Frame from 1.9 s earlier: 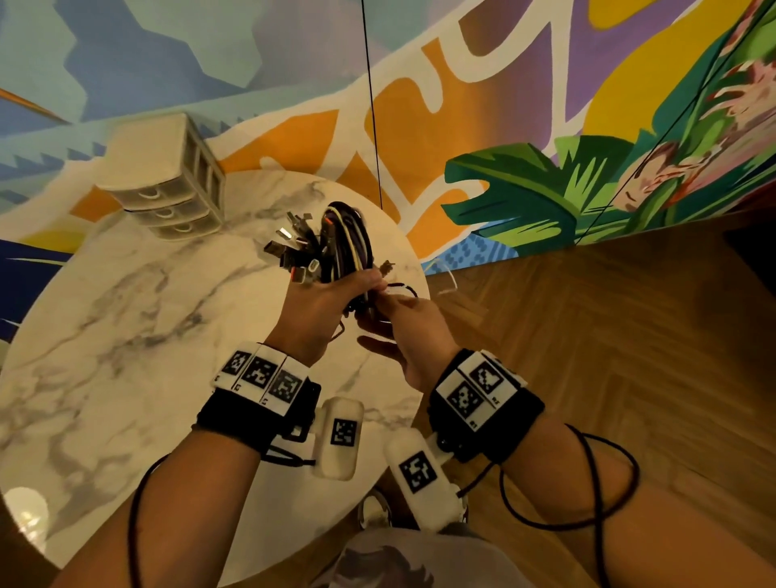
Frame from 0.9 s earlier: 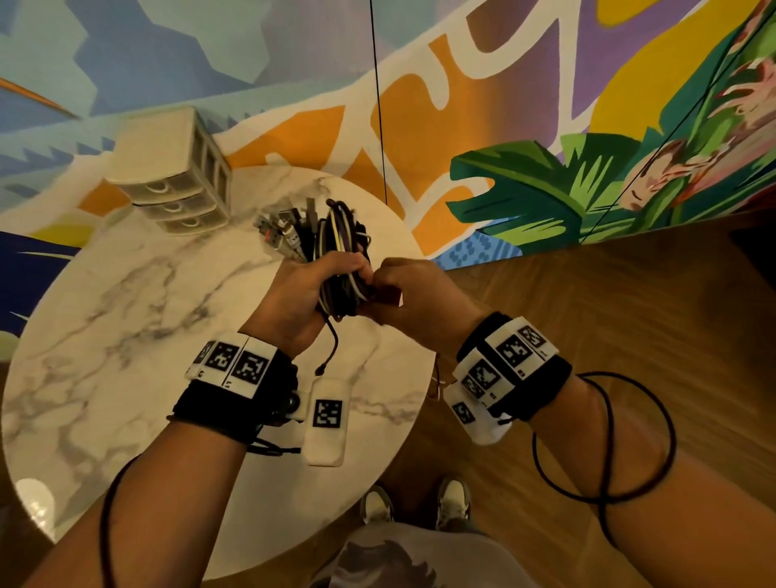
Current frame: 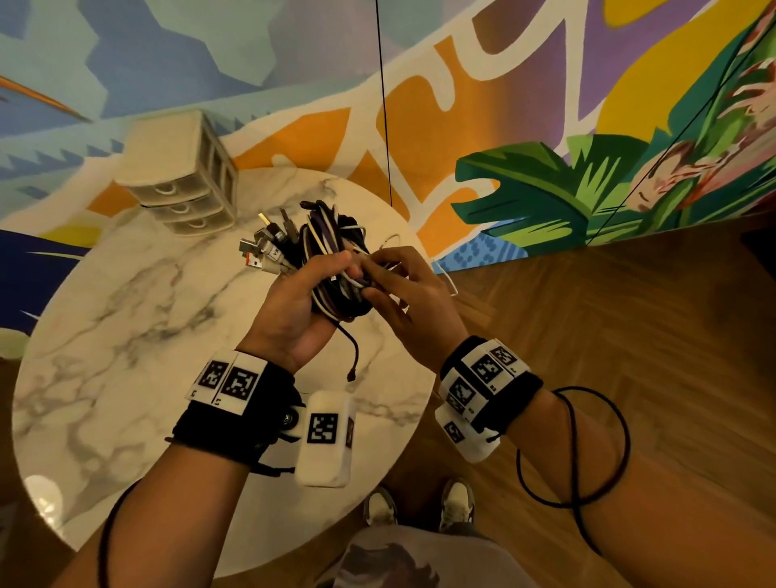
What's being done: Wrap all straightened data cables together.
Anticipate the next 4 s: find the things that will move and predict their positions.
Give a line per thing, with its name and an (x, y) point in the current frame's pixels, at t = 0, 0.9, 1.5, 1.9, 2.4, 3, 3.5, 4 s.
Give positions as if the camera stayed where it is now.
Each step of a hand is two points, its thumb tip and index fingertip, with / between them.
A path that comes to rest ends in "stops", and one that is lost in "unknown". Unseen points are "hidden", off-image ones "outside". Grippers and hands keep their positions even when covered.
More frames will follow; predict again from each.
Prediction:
bundle of black and white data cables: (327, 258) (394, 335) (368, 302) (355, 277) (334, 265) (369, 322) (342, 275) (343, 266)
left hand: (350, 256)/(359, 264) (384, 383)/(378, 376) (388, 343)/(389, 332) (394, 288)/(385, 308) (359, 259)/(372, 237) (380, 362)/(383, 334) (385, 292)/(369, 316) (361, 233)/(376, 242)
right hand: (369, 285)/(362, 258) (410, 298)/(429, 298) (391, 257)/(409, 262) (379, 249)/(400, 283) (348, 333)/(375, 368) (398, 294)/(432, 308) (383, 264)/(399, 297) (355, 346)/(367, 383)

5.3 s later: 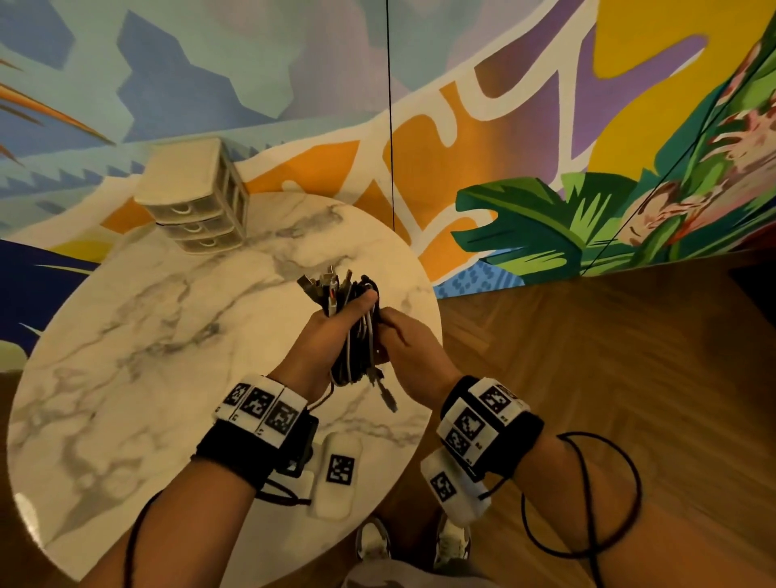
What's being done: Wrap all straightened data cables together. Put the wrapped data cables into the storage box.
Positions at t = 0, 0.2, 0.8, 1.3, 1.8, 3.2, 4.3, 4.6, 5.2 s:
bundle of black and white data cables: (353, 327) (350, 341) (306, 362) (314, 361) (325, 366) (109, 281) (143, 217) (176, 263) (188, 262)
translucent plastic storage box drawer: (211, 244) (211, 244) (211, 244) (211, 244) (211, 244) (185, 240) (127, 237) stops
left hand: (375, 294)/(383, 311) (379, 317)/(389, 326) (303, 340)/(311, 364) (313, 357)/(316, 343) (320, 370)/(317, 354) (108, 286)/(107, 274) (135, 228)/(143, 218) (167, 264)/(171, 260) (179, 265)/(187, 262)
right hand: (379, 321)/(362, 335) (372, 339)/(367, 349) (330, 344)/(322, 332) (323, 335)/(330, 338) (331, 336)/(346, 337) (198, 271)/(204, 245) (199, 276)/(182, 299) (213, 244)/(197, 265) (203, 245)/(200, 265)

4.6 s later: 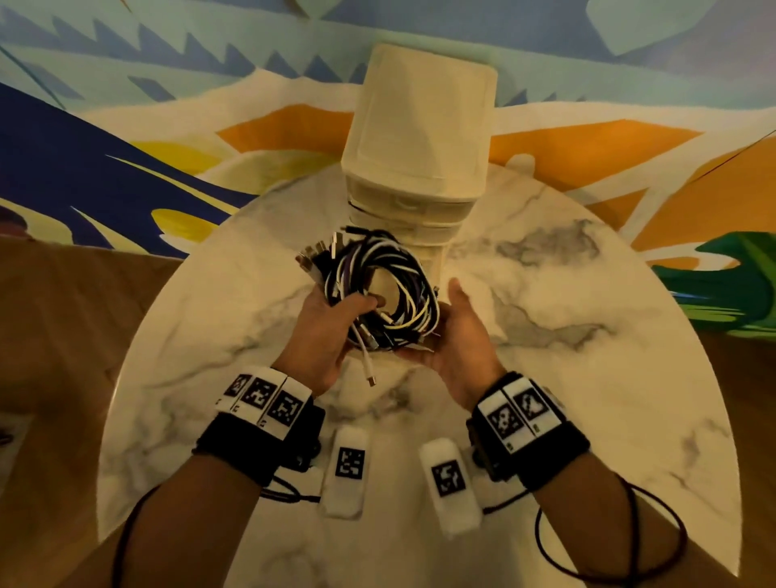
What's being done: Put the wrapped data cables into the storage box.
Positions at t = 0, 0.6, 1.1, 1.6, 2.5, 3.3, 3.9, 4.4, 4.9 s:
bundle of black and white data cables: (378, 291) (388, 286) (384, 291) (393, 297) (389, 302) (393, 301) (409, 293) (415, 286) (402, 273)
left hand: (373, 299)/(368, 280) (382, 296)/(384, 283) (387, 286)/(387, 280) (387, 303)/(391, 295) (376, 301)/(388, 297) (382, 301)/(391, 297) (402, 288)/(405, 277) (405, 288)/(378, 273) (392, 293)/(377, 272)
right hand: (450, 281)/(402, 296) (422, 267)/(395, 286) (415, 262)/(391, 283) (427, 254)/(382, 276) (431, 253)/(381, 291) (430, 252)/(375, 290) (440, 285)/(446, 282) (417, 298)/(452, 256) (380, 277)/(367, 262)

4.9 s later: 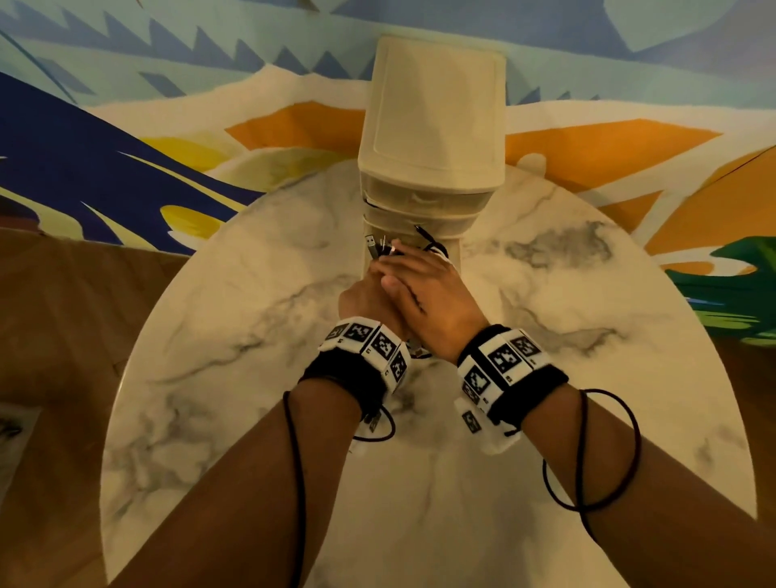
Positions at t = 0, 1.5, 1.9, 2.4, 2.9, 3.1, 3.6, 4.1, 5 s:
bundle of black and white data cables: (410, 273) (407, 287) (415, 288) (412, 282) (414, 275) (412, 273) (415, 272) (416, 274) (417, 283)
left hand: (399, 293)/(384, 271) (401, 282)/(376, 239) (400, 277)/(377, 240) (387, 275)/(375, 248) (401, 309)/(399, 265) (400, 302)/(398, 260) (409, 298)/(405, 262) (405, 291)/(408, 243) (398, 303)/(408, 262)
right hand: (387, 276)/(374, 261) (417, 304)/(422, 251) (382, 356)/(410, 280) (372, 337)/(397, 267) (391, 322)/(399, 269) (392, 319)/(400, 266) (385, 327)/(401, 265) (388, 321)/(404, 261) (442, 293)/(470, 247)

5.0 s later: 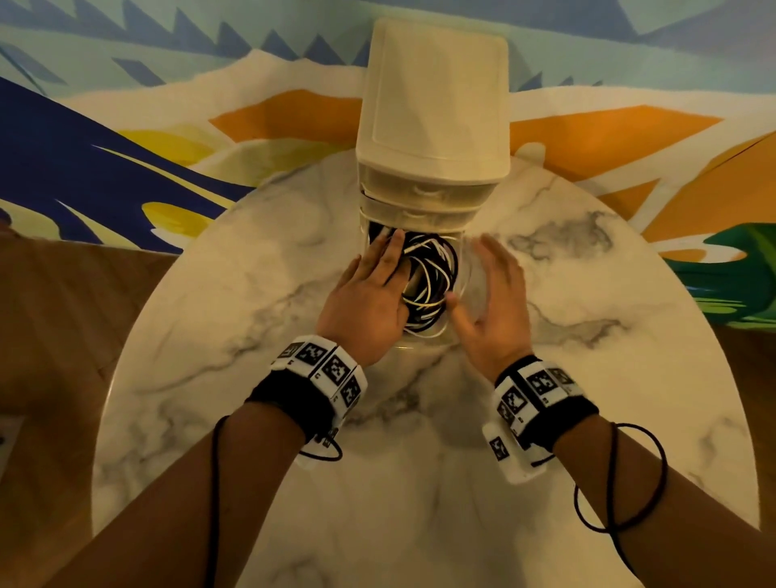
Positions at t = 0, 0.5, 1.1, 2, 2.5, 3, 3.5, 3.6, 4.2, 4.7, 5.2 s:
bundle of black and white data cables: (420, 279) (419, 279) (414, 279) (411, 270) (411, 262) (411, 256) (407, 251) (407, 250) (412, 238) stops
translucent plastic storage box drawer: (416, 291) (416, 291) (416, 291) (412, 284) (412, 274) (411, 267) (407, 264) (407, 264) (410, 250) stops
left hand: (400, 300)/(409, 257) (398, 297)/(406, 247) (401, 301)/(406, 247) (407, 296)/(398, 253) (407, 301)/(393, 253) (389, 289)/(395, 239) (389, 302)/(398, 267) (388, 297)/(399, 267) (383, 267)/(382, 264) (381, 264)/(379, 257) (385, 279)/(380, 242)
right hand: (446, 290)/(474, 240) (447, 240)/(435, 229) (429, 249)/(422, 242) (410, 287)/(420, 253) (410, 317)/(430, 262) (407, 298)/(427, 240) (419, 311)/(420, 270) (419, 301)/(413, 270) (432, 265)/(440, 255) (440, 270)/(440, 265) (434, 266)/(426, 245)

